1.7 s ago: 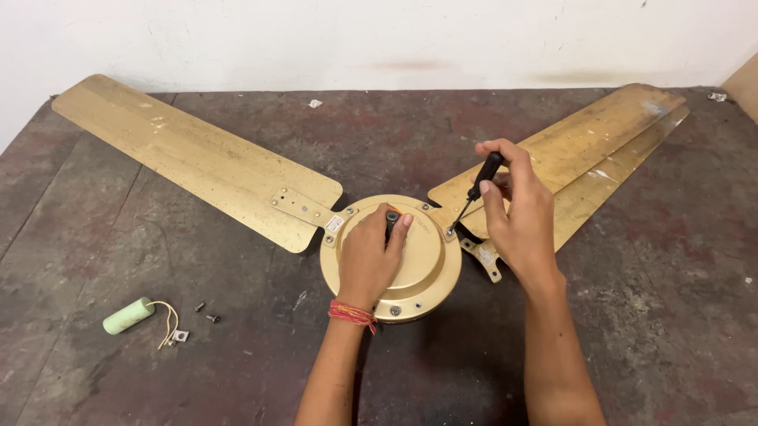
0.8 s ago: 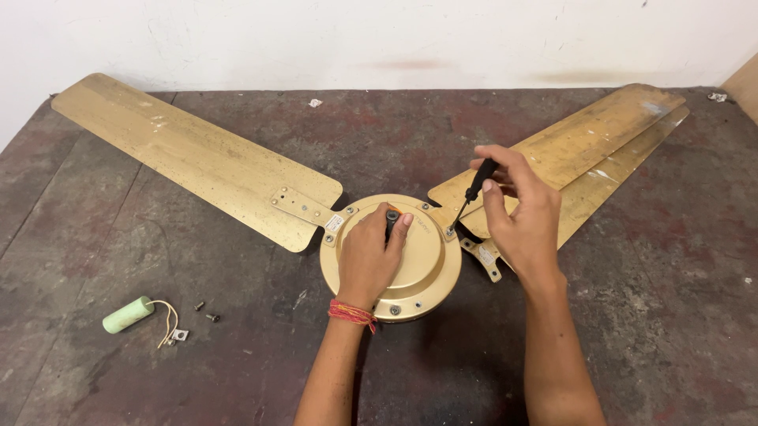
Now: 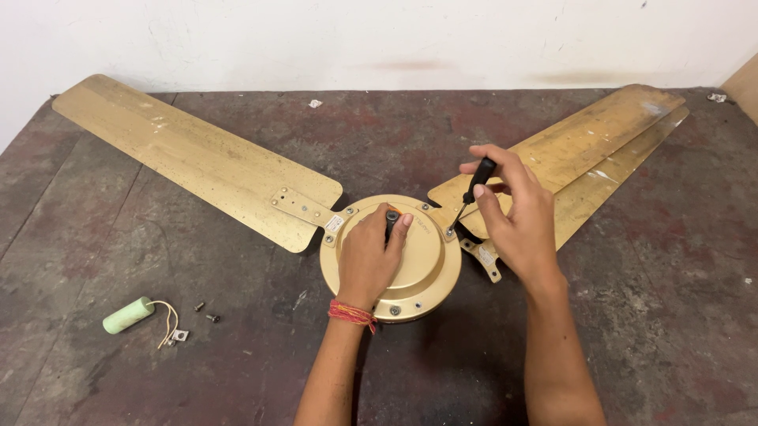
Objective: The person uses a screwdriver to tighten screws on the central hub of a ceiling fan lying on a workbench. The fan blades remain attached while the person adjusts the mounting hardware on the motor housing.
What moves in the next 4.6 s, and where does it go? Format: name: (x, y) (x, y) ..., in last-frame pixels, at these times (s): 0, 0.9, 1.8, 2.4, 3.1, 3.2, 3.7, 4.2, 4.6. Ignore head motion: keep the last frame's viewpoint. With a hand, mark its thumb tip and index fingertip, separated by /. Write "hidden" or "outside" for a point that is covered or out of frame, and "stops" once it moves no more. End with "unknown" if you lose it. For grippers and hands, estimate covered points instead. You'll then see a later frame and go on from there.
right hand: (481, 186)/(476, 151) (469, 182)/(478, 148) (483, 177)/(500, 142) (463, 184)/(476, 154) (477, 184)/(471, 154) (466, 184)/(473, 158) (490, 176)/(488, 150) (488, 173)/(487, 143) (484, 179)/(505, 151)

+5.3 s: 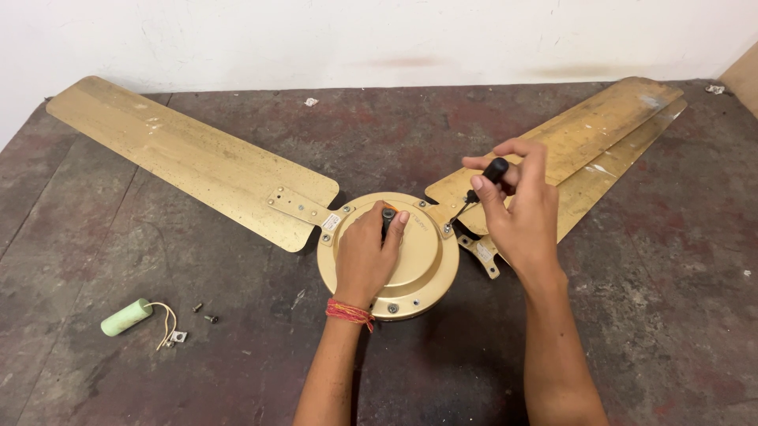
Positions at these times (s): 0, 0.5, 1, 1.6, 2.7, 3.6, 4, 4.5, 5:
black-handled screwdriver: (480, 189) (472, 184) (473, 185) (470, 200) (490, 176) (476, 182) (477, 187) stops
right hand: (476, 171)/(499, 154) (486, 175)/(489, 140) (471, 183)/(489, 150) (490, 194)/(473, 181) (489, 175)/(531, 134) (475, 185)/(484, 139) (475, 179)/(490, 153) (486, 180)/(480, 149) (490, 171)/(490, 156)

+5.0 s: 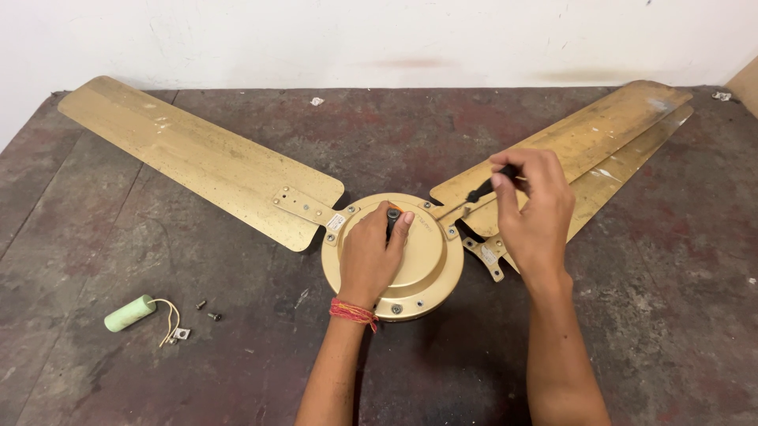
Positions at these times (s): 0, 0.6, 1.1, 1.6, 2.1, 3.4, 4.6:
black-handled screwdriver: (481, 192) hidden hidden hidden hidden (523, 220) (503, 177)
small silver screw: (467, 212) (467, 212) (472, 214) (446, 212) (428, 219) hidden (216, 305)
left hand: (411, 212)/(395, 220) (410, 212)/(394, 211) (410, 213)/(394, 222) (425, 219)/(406, 181) (411, 220)/(415, 210) (221, 300)/(214, 295) (415, 237)/(401, 224)
right hand: (497, 174)/(498, 159) (549, 179)/(524, 153) (478, 215)/(473, 206) (450, 212)/(451, 204) (445, 222)/(440, 214) (506, 200)/(498, 173) (518, 168)/(529, 146)

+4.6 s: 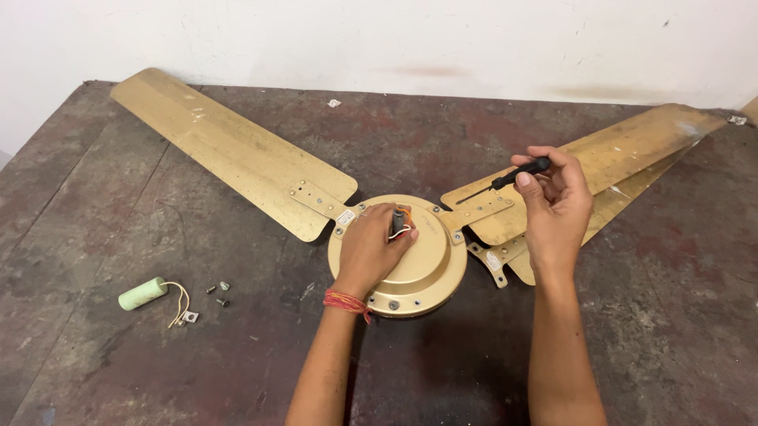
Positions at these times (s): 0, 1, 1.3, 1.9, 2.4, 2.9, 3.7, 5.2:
black-handled screwdriver: (505, 180) (480, 183) (477, 183) (473, 185) (471, 187) (467, 186) (473, 186) (469, 175)
right hand: (520, 172)/(532, 151) (492, 175)/(502, 156) (486, 177)/(496, 160) (482, 179)/(490, 154) (478, 180)/(482, 165) (463, 185)/(475, 161) (475, 179)/(489, 154) (481, 160)/(482, 144)

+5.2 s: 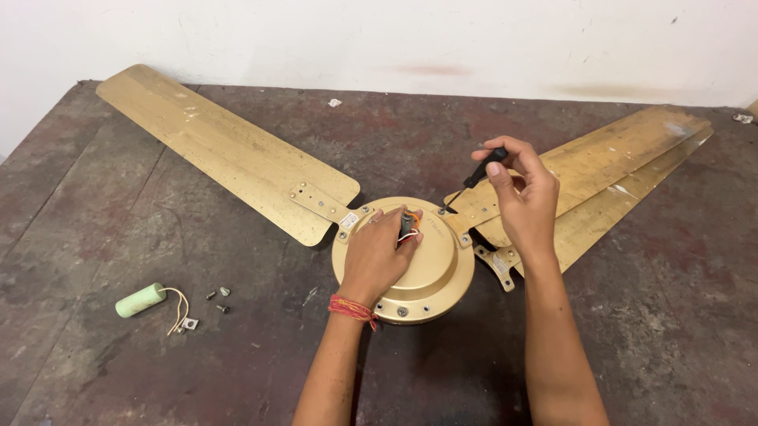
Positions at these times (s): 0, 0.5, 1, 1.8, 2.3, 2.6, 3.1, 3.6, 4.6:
right hand: (487, 164)/(488, 148) (465, 169)/(483, 158) (487, 163)/(487, 143) (485, 166)/(495, 155) (460, 171)/(469, 153) (456, 175)/(468, 160) (475, 181)/(470, 168) (483, 167)/(488, 147) (472, 172)/(485, 157)

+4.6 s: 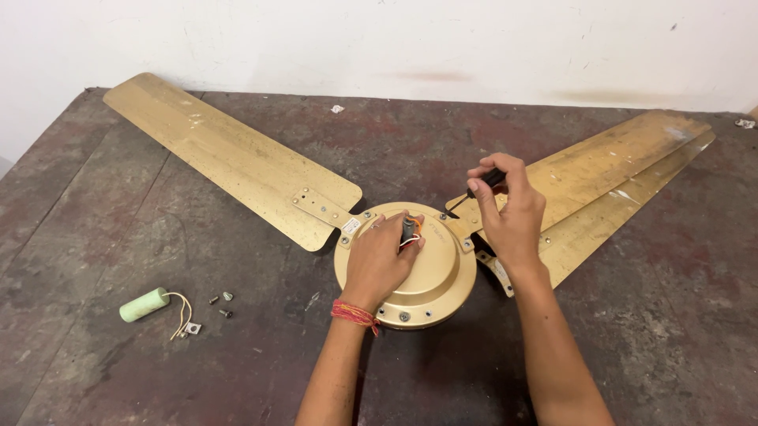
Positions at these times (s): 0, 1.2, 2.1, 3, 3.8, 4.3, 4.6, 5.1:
right hand: (473, 176)/(486, 160) (471, 178)/(491, 146) (468, 176)/(489, 145) (470, 180)/(502, 143) (464, 189)/(478, 154) (462, 179)/(492, 141) (462, 183)/(485, 135) (469, 179)/(487, 143)

